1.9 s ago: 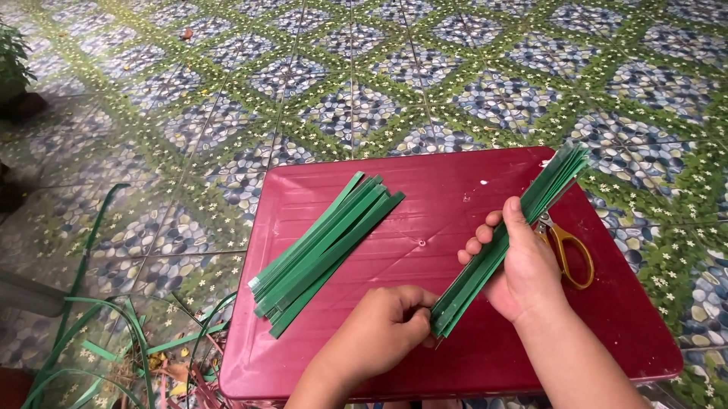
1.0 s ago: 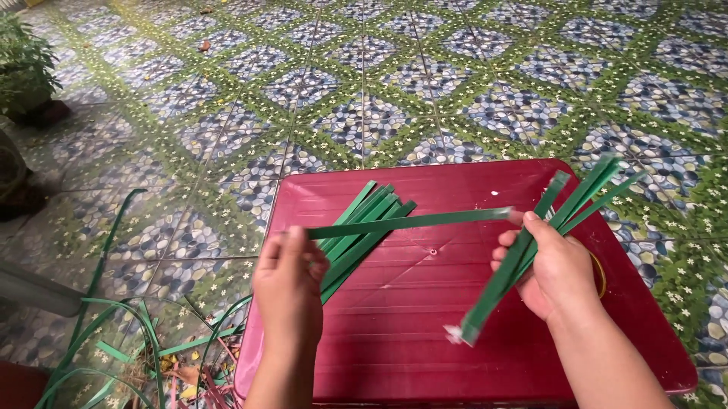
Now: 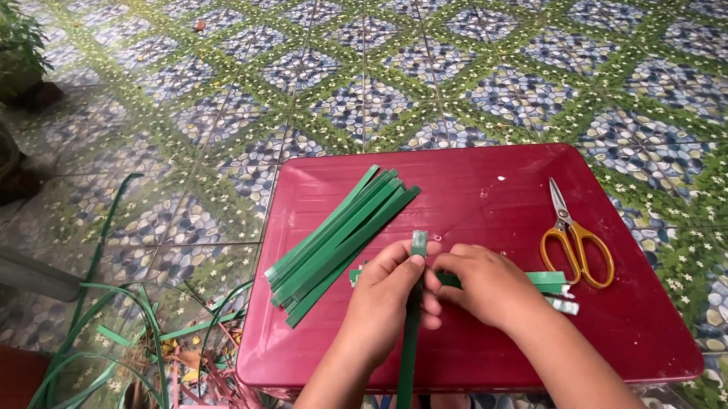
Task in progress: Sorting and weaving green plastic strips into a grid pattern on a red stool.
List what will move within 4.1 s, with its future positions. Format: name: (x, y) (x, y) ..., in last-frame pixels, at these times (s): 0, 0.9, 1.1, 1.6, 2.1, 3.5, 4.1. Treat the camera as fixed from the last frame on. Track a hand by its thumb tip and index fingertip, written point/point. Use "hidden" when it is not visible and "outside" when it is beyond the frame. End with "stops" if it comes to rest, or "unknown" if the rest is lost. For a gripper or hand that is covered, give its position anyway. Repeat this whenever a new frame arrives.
left hand: (420, 256)/(443, 247) (421, 256)/(439, 243) (420, 255)/(437, 243) (418, 254)/(433, 243) (431, 262)/(444, 267) (424, 250)/(464, 275) (418, 248)/(463, 282)
right hand: (439, 292)/(442, 282) (445, 296)/(438, 291) (445, 297)/(440, 290) (439, 298)/(430, 286) (450, 248)/(435, 244) stops

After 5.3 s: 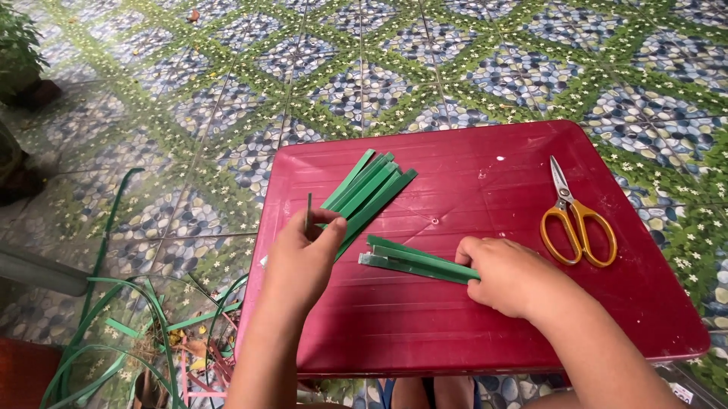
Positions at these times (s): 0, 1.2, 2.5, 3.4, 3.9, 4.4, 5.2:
thick bundle of green plastic strips: (355, 204) (355, 204) (338, 239) outside outside outside hidden
thin bundle of green strips with white-marked ends: (461, 270) (462, 255) (492, 215) (503, 243) (503, 243) (503, 243) (514, 251)
single green plastic strip: (308, 218) (430, 256) hidden hidden hidden hidden hidden
left hand: (343, 224)/(338, 221) (371, 168)/(401, 157) (365, 207)/(351, 225) (423, 242)/(412, 230) (414, 245)/(410, 243) (404, 242)/(401, 242) (371, 238)/(373, 232)
right hand: (474, 286)/(467, 272) (420, 264)/(432, 265) (480, 225)/(501, 215) (707, 266)/(712, 282) outside outside (512, 253)/(537, 234)

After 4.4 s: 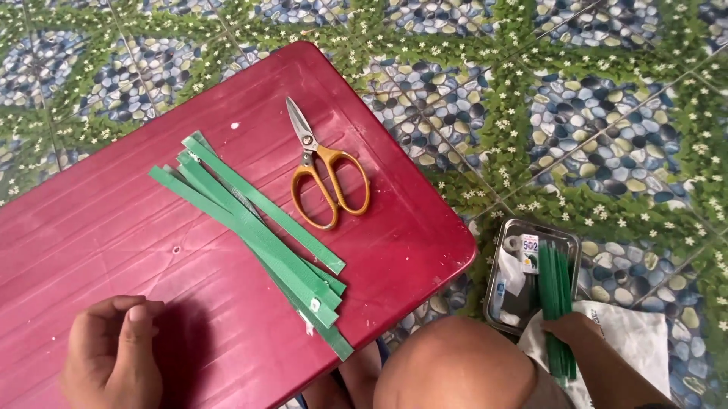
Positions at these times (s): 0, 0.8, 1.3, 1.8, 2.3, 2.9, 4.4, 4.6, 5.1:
thin bundle of green strips with white-marked ends: (259, 236) (278, 242) (269, 228) (262, 240) (156, 326) (156, 331) outside outside (49, 344)
single green plastic strip: hidden hidden hidden hidden hidden (141, 346) (109, 349) (125, 346) (134, 360)
left hand: (136, 307)/(138, 305) (52, 347)/(60, 331) (66, 364)/(85, 346) (114, 350)/(125, 329) (45, 351)/(80, 370) (77, 341)/(111, 327) outside outside (18, 359)/(48, 372)
right hand: (536, 323)/(568, 330) (226, 276)/(266, 223) (238, 269)/(263, 237) (224, 268)/(244, 263) (94, 366)/(110, 377) (120, 337)/(170, 351) (81, 369)/(53, 328) (87, 363)/(62, 325) (68, 381)/(97, 403)

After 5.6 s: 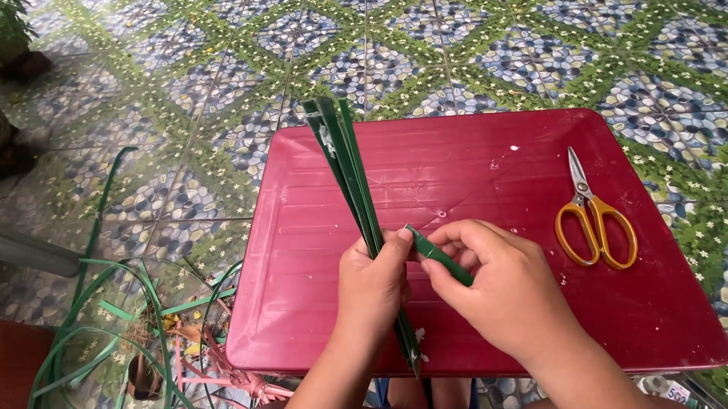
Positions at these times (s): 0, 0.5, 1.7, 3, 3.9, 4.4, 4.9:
thin bundle of green strips with white-marked ends: (369, 233) (370, 236) (371, 240) (374, 240) (353, 221) (439, 237) (434, 238)
single green plastic strip: (469, 279) (545, 293) (558, 294) (573, 270) (462, 263) (484, 339) (487, 342)
left hand: (406, 231)/(403, 251) (406, 237)/(407, 254) (404, 240)/(409, 251) (403, 244)/(405, 248) (405, 233)/(387, 224) (412, 255)/(408, 249) (411, 256)/(403, 259)
right hand: (432, 267)/(433, 245) (435, 259)/(445, 240) (440, 261)/(430, 254) (445, 252)/(445, 241) (444, 271)/(437, 262) (432, 266)/(420, 290) (433, 269)/(437, 302)

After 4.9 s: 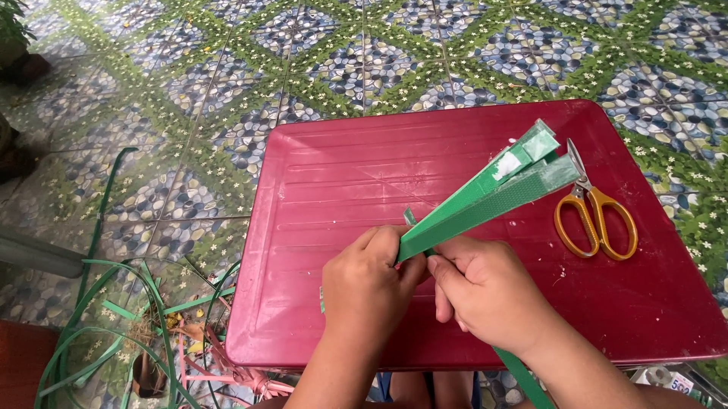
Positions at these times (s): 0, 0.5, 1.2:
thin bundle of green strips with white-marked ends: (432, 229) (385, 211) (355, 225)
single green plastic strip: (487, 332) (482, 320) (472, 325)
left hand: (410, 248)/(402, 251) (392, 227)/(389, 206) (400, 230)/(403, 220)
right hand: (432, 260)/(436, 293) (432, 255)/(407, 253) (424, 260)/(414, 283)

